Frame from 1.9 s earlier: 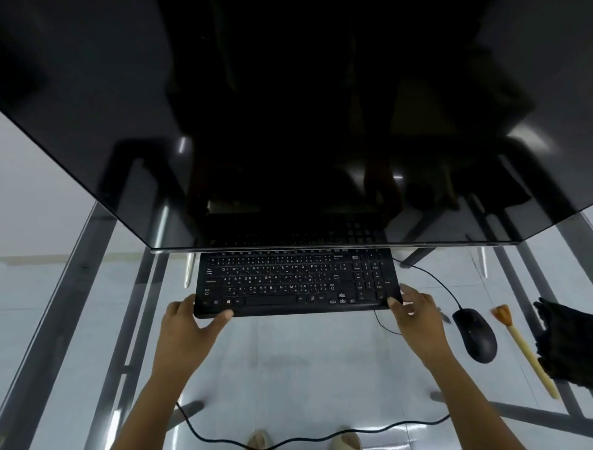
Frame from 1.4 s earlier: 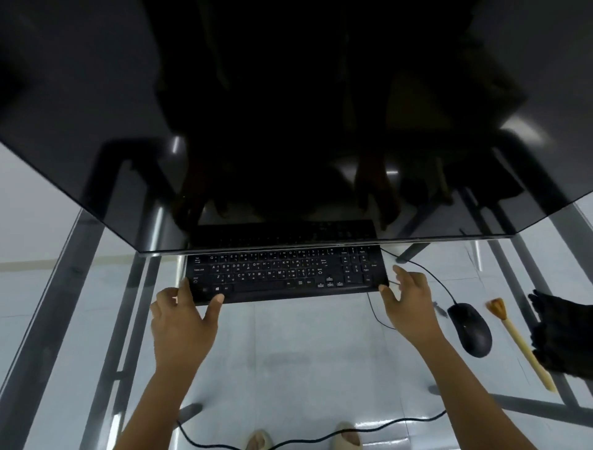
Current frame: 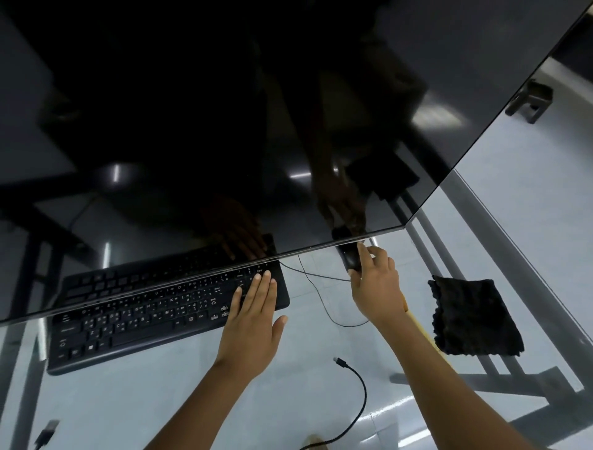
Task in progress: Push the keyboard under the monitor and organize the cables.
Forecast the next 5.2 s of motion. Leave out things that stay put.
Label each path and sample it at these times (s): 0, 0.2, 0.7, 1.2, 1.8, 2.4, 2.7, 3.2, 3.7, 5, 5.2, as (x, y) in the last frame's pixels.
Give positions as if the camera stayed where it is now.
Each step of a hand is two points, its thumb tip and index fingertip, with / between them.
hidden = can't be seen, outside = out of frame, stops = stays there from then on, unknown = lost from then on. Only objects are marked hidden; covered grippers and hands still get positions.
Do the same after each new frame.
black USB cable: (341, 433) (341, 433) (341, 433) outside (288, 391) hidden hidden hidden hidden hidden outside
left hand: (282, 315)/(269, 283) (257, 329)/(245, 296) (61, 448)/(59, 421) (54, 384)/(63, 362) unknown
right hand: (354, 272)/(361, 246) (322, 296)/(325, 269) (130, 395)/(125, 366) outside/(42, 429) unknown

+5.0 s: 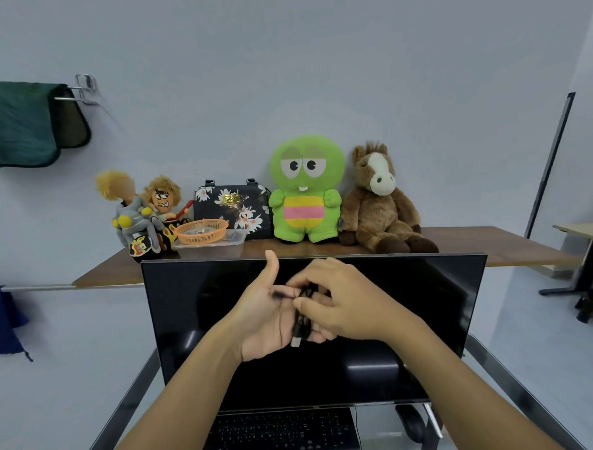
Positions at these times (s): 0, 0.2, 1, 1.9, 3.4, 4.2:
black USB cable: (302, 315) (303, 310) (310, 289) (325, 292) (385, 418) (381, 396)
left hand: (274, 247)/(337, 311) (284, 252)/(328, 316) (297, 257)/(298, 277) (323, 277)/(329, 274) outside/(372, 438) (377, 441)/(367, 410)
right hand: (296, 298)/(286, 281) (309, 290)/(315, 294) (323, 272)/(309, 267) (332, 268)/(325, 287) (392, 447)/(396, 430) outside/(374, 427)

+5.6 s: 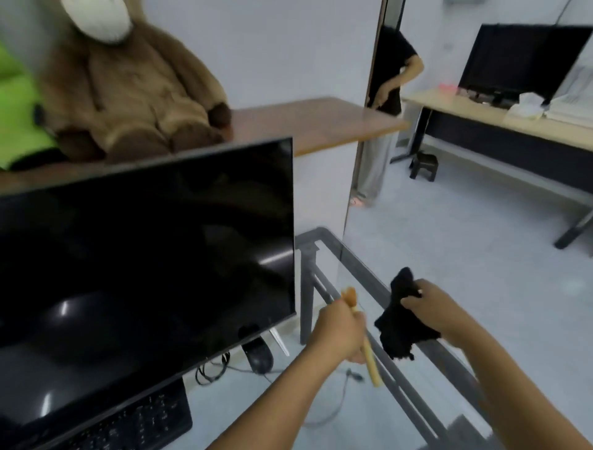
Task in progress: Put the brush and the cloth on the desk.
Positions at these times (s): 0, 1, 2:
yellow-handled brush: (362, 338) (265, 126) (275, 138)
black cloth: (404, 317) (302, 112) (299, 112)
left hand: (358, 314)/(358, 327) (255, 109)/(256, 126) (273, 116)/(246, 109)
right hand: (405, 297)/(404, 292) (319, 100)/(317, 99) (305, 110)/(313, 100)

